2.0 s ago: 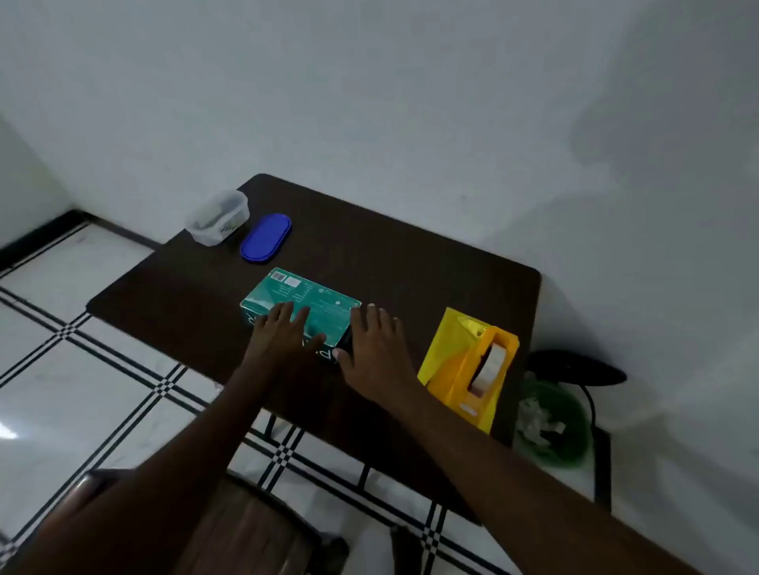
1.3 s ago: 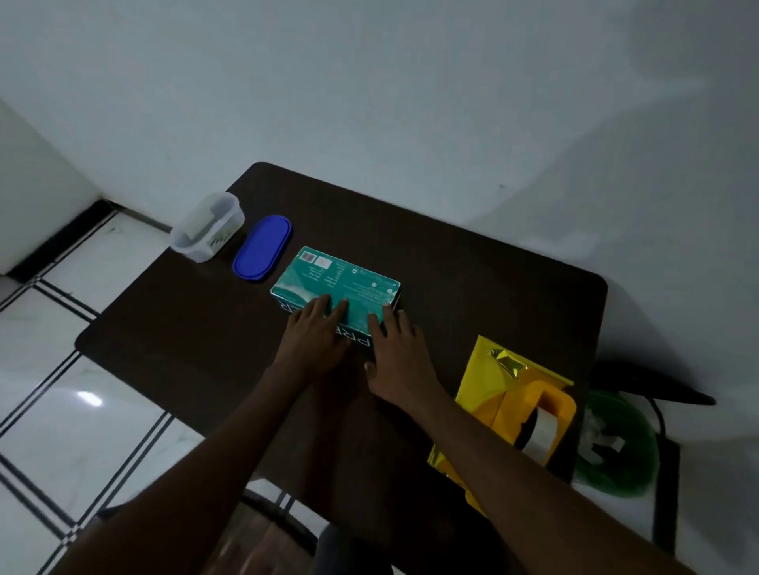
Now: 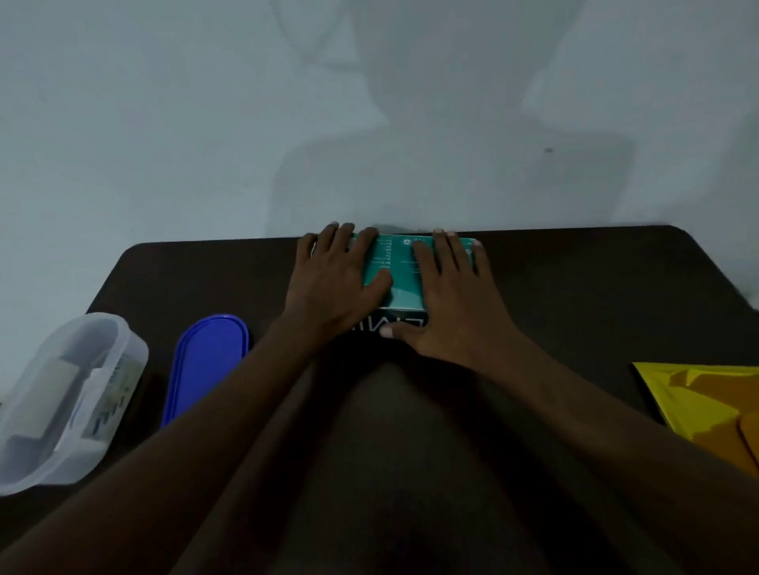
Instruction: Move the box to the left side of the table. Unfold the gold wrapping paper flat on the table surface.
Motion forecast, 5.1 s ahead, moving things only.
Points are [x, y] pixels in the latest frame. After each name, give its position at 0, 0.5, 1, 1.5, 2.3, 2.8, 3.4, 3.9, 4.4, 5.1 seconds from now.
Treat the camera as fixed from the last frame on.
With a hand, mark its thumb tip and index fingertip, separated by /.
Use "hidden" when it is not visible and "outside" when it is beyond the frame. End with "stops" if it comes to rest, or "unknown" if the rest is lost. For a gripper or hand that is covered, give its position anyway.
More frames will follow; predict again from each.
teal tissue box: [394, 280] [403, 337] outside outside outside outside stops
gold foil wrapping paper: [700, 409] [700, 409] [700, 409] [700, 409] [700, 409] [700, 409] [716, 433] [657, 409] [490, 414] [466, 417]
yellow tape dispenser: [751, 436] [751, 436] [751, 436] [751, 436] [751, 436] [751, 436] outside outside [699, 469] [646, 540]
left hand: [383, 270]/[369, 230] [406, 267]/[375, 239] [356, 425]/[319, 400] outside outside [526, 550]/[484, 512] outside/[722, 524] [667, 488]/[652, 500] [436, 451]/[414, 483] [513, 518]/[466, 448]
right hand: [378, 328]/[419, 240] [383, 330]/[417, 255] [380, 523]/[484, 407] outside/[265, 568] outside outside outside outside [710, 534]/outside [616, 527]/[758, 485]

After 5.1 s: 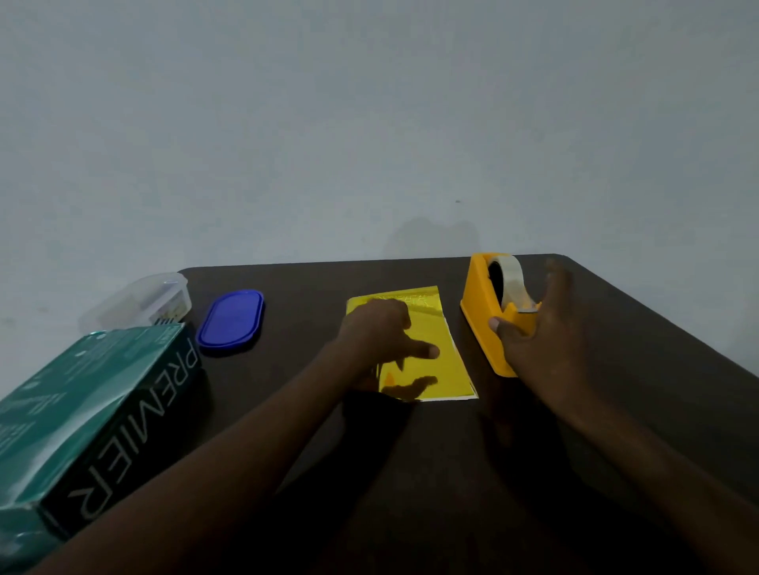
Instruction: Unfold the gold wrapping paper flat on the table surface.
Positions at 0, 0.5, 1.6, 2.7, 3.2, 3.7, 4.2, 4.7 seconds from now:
gold foil wrapping paper: [415, 341] [381, 316] [394, 344] [382, 291] [370, 288] [356, 312] [367, 301] [369, 326]
left hand: [436, 349]/[407, 326] [353, 293]/[350, 286] [389, 286]/[387, 288] [326, 272]/[297, 300] [310, 311]/[306, 308] [303, 315]/[305, 312] [325, 295]/[308, 259] [373, 301]/[378, 279]
right hand: [489, 321]/[543, 267] [383, 348]/[399, 339] [421, 317]/[405, 315] [402, 258]/[396, 241] [337, 211]/[354, 217] [321, 348]/[314, 325] [370, 315]/[357, 333] [335, 377]/[369, 350]

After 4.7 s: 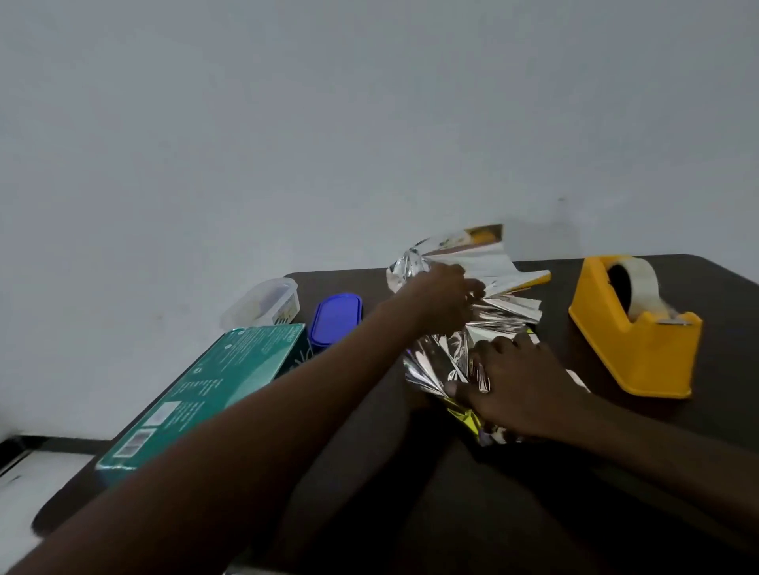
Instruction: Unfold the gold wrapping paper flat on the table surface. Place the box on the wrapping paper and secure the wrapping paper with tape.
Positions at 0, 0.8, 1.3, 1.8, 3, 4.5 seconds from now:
teal tissue box: [208, 389] [208, 389] [208, 389] [208, 389] [208, 389] [224, 421]
gold foil wrapping paper: [474, 332] [495, 369] [465, 362] [458, 361] [461, 392] [461, 392]
left hand: [477, 307]/[480, 284] [456, 327]/[429, 293] [417, 335]/[407, 308] [395, 299]/[393, 303] [457, 348]/[424, 314] [306, 360]/[250, 330]
right hand: [445, 382]/[472, 356] [486, 316]/[502, 324] [469, 339]/[484, 324] [474, 345]/[489, 316] [484, 344]/[495, 317] [300, 311]/[311, 334]

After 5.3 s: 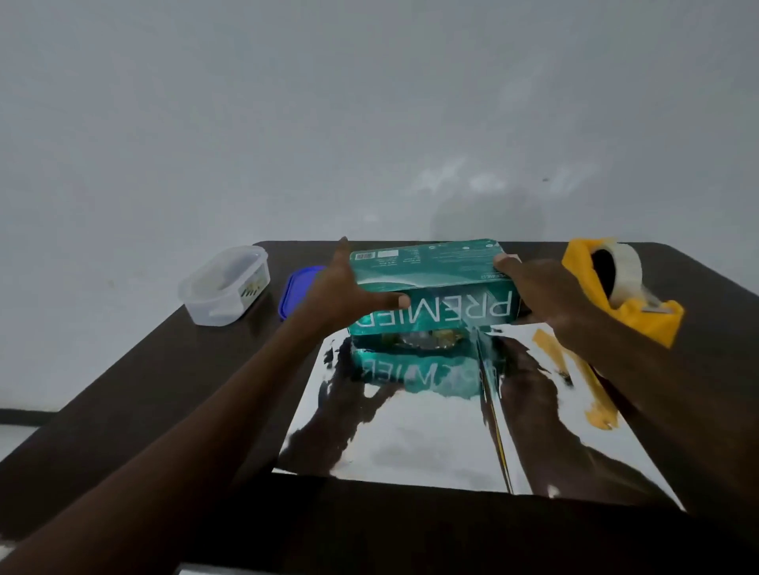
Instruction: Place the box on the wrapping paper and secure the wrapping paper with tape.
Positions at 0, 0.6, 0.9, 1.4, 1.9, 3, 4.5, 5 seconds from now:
teal tissue box: [429, 285] [450, 296] [449, 297] [442, 296] [449, 306] stops
gold foil wrapping paper: [451, 391] [451, 391] [451, 391] [451, 391] [442, 376] [457, 362] [450, 360] [449, 354]
left hand: [415, 303]/[352, 253] [423, 311]/[395, 275] [420, 295]/[385, 259] [395, 231]/[380, 239] [397, 254]/[383, 247] [380, 265]/[388, 259] [423, 293]/[430, 278] [422, 297]/[425, 289]
right hand: [494, 255]/[497, 279] [519, 268]/[529, 297] [478, 261]/[510, 230] [412, 317]/[429, 263] [413, 319]/[430, 257] [417, 316]/[440, 266] [488, 307]/[476, 275] [493, 304]/[488, 294]

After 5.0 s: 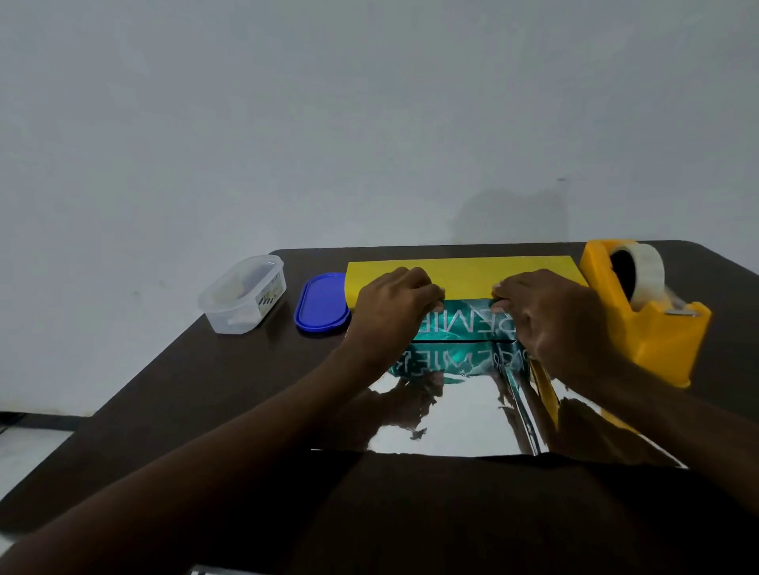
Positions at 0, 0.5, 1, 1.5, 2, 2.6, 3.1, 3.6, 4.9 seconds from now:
gold foil wrapping paper: [463, 362] [462, 357] [460, 354] [452, 356] [462, 356] [475, 354] [481, 353] [485, 355] [475, 358]
left hand: [436, 303]/[438, 295] [426, 305]/[429, 300] [430, 295]/[427, 296] [398, 299]/[400, 296] [446, 290]/[459, 292] [456, 286]/[464, 291] [459, 286]/[465, 289] stops
right hand: [508, 309]/[502, 299] [509, 296]/[507, 303] [496, 295]/[507, 296] [498, 297]/[506, 300] [507, 297]/[505, 298] [666, 268]/[686, 265] unknown

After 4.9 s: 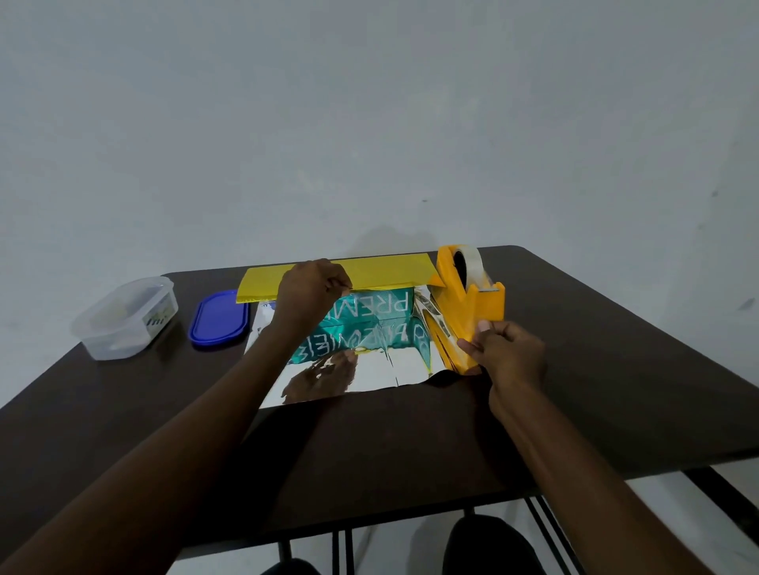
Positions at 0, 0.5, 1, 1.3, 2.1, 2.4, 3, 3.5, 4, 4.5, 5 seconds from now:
gold foil wrapping paper: [356, 344] [332, 338] [305, 345] [309, 346] [312, 333] [317, 331] [330, 333] [353, 326] stops
left hand: [344, 287]/[348, 289] [346, 296]/[348, 290] [344, 295]/[346, 289] [343, 294]/[346, 287] [340, 287]/[346, 279] [348, 294]/[352, 284] [343, 299]/[351, 286] [446, 315]/[436, 254] [472, 327]/[463, 242] [474, 328]/[460, 240] [474, 328]/[457, 242]
right hand: [481, 323]/[477, 328] [370, 274]/[375, 285] [358, 287]/[365, 297] [359, 290]/[374, 308] [371, 286]/[366, 285] [365, 288]/[366, 287] [380, 292]/[370, 287] [472, 249]/[489, 251] [478, 277]/[486, 279] [492, 289]/[490, 299] [491, 296]/[495, 303]

